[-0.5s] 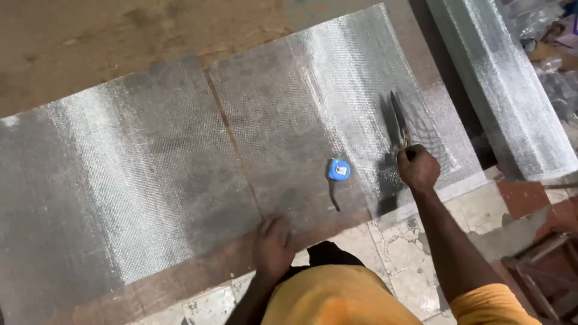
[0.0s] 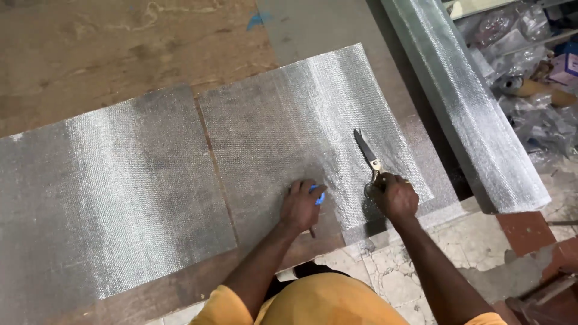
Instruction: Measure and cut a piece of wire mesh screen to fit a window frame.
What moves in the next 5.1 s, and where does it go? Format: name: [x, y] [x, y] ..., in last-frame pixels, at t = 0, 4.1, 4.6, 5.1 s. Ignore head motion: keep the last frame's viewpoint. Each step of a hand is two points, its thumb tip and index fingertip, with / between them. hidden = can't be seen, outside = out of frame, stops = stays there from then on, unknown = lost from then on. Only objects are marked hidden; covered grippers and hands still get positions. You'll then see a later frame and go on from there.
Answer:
metal scissors with brass handles: [374, 163] hidden hidden [301, 219]
cut wire mesh sheet: [312, 149] outside outside [488, 8]
right hand: [374, 190]/[384, 180] outside outside [337, 222]/[329, 193]

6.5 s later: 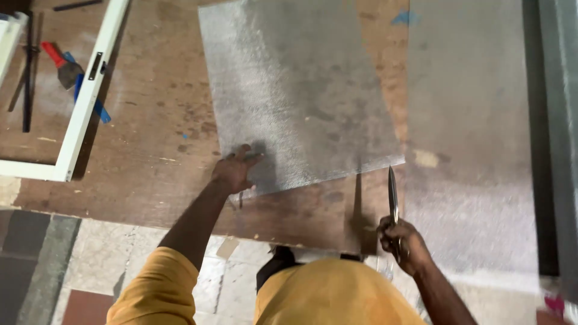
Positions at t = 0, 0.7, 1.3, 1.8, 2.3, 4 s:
metal scissors with brass handles: [395, 212] [336, 218] [355, 224] [413, 243] [355, 200] hidden
blue tape measure: hidden [297, 252] [286, 243] [387, 214] [381, 88] [381, 88]
cut wire mesh sheet: [294, 90] [279, 123] stops
roll of wire mesh: [562, 108] [562, 108] [562, 108] [562, 108] [562, 108] [554, 99]
left hand: [253, 191]/[262, 157] [322, 224]/[326, 209] [287, 260]/[297, 248] [370, 215]/[370, 210] [363, 188]/[366, 195] unknown
right hand: [388, 232]/[382, 226] [327, 229]/[325, 225] [345, 237]/[349, 233] [396, 253]/[399, 245] [397, 223]/[401, 211] [571, 139]/outside

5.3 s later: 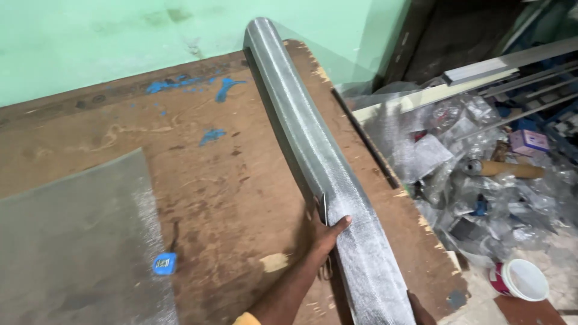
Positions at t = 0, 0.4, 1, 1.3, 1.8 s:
metal scissors with brass handles: [326, 230] [351, 212] [322, 235] [286, 300] outside
roll of wire mesh: [325, 167] [341, 152] [321, 170] [329, 179] hidden
left hand: [351, 218]/[315, 198] [373, 200]/[337, 185] [327, 218]/[326, 222] [272, 276]/[278, 279] outside

